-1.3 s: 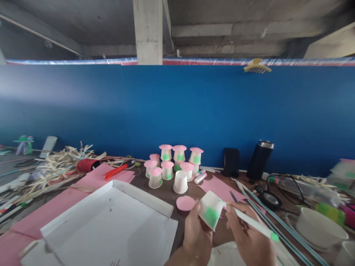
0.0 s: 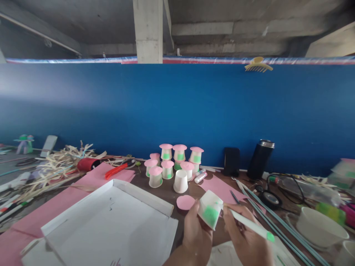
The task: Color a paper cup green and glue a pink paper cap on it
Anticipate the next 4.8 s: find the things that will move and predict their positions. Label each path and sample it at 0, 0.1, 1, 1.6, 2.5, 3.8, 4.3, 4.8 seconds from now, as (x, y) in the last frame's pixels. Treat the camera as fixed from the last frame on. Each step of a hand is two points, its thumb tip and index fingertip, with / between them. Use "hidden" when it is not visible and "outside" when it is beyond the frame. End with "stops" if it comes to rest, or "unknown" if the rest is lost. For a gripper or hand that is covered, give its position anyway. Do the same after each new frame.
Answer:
white marker with green end: (248, 224) (248, 224) (247, 224) (247, 221) (261, 229) (253, 223) stops
right hand: (226, 213)/(225, 209) (226, 213)/(225, 209) (225, 212)/(223, 209) (227, 211)/(225, 208) (234, 212)/(233, 206) (231, 212)/(229, 206) stops

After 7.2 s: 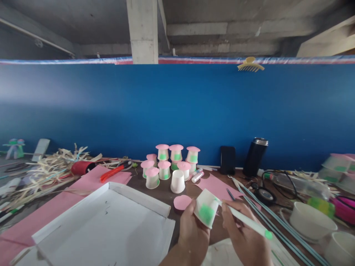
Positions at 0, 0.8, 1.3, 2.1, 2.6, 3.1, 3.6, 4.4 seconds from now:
white marker with green end: (245, 219) (245, 220) (243, 220) (255, 224) (253, 224) (252, 224) (248, 222) (245, 218)
right hand: (224, 209)/(223, 205) (224, 209)/(223, 206) (223, 211)/(222, 208) (232, 212)/(231, 204) (231, 212)/(228, 205) (230, 210)/(228, 205) (226, 211)/(224, 206) (225, 209)/(224, 208)

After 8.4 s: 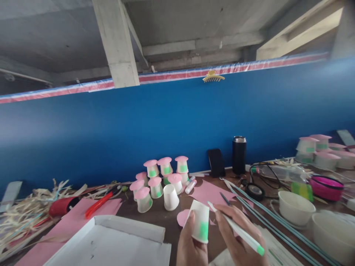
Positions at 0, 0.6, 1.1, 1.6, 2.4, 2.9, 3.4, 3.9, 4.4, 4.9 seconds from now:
left hand: (193, 213)/(194, 210) (192, 214)/(197, 209) (192, 214)/(196, 208) (193, 213)/(200, 210) (194, 213)/(201, 209) (193, 214)/(198, 211) (192, 212)/(198, 211) (192, 214)/(197, 212) (191, 213)/(192, 212) (192, 214)/(191, 210)
right hand: (220, 217)/(215, 209) (216, 217)/(215, 215) (216, 217)/(214, 214) (216, 218)/(215, 214) (215, 217)/(214, 214) (213, 218)/(213, 216) (213, 219)/(212, 218) (211, 220)/(211, 219) (216, 221)/(214, 216) (218, 217)/(216, 213)

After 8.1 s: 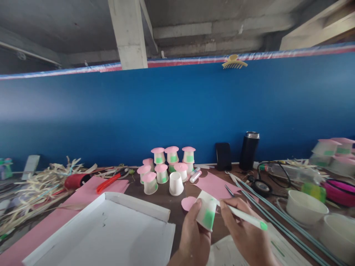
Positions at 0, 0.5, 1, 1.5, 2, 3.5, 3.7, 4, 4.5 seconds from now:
white marker with green end: (243, 216) (242, 215) (242, 216) (242, 217) (241, 217) (254, 225) (250, 226) (244, 225) (243, 224)
right hand: (223, 205)/(222, 206) (222, 205)/(221, 205) (222, 206)/(221, 206) (221, 207)/(220, 206) (220, 207)/(220, 209) (231, 210)/(229, 205) (227, 212)/(226, 206) (222, 212)/(220, 206) (221, 212)/(219, 207)

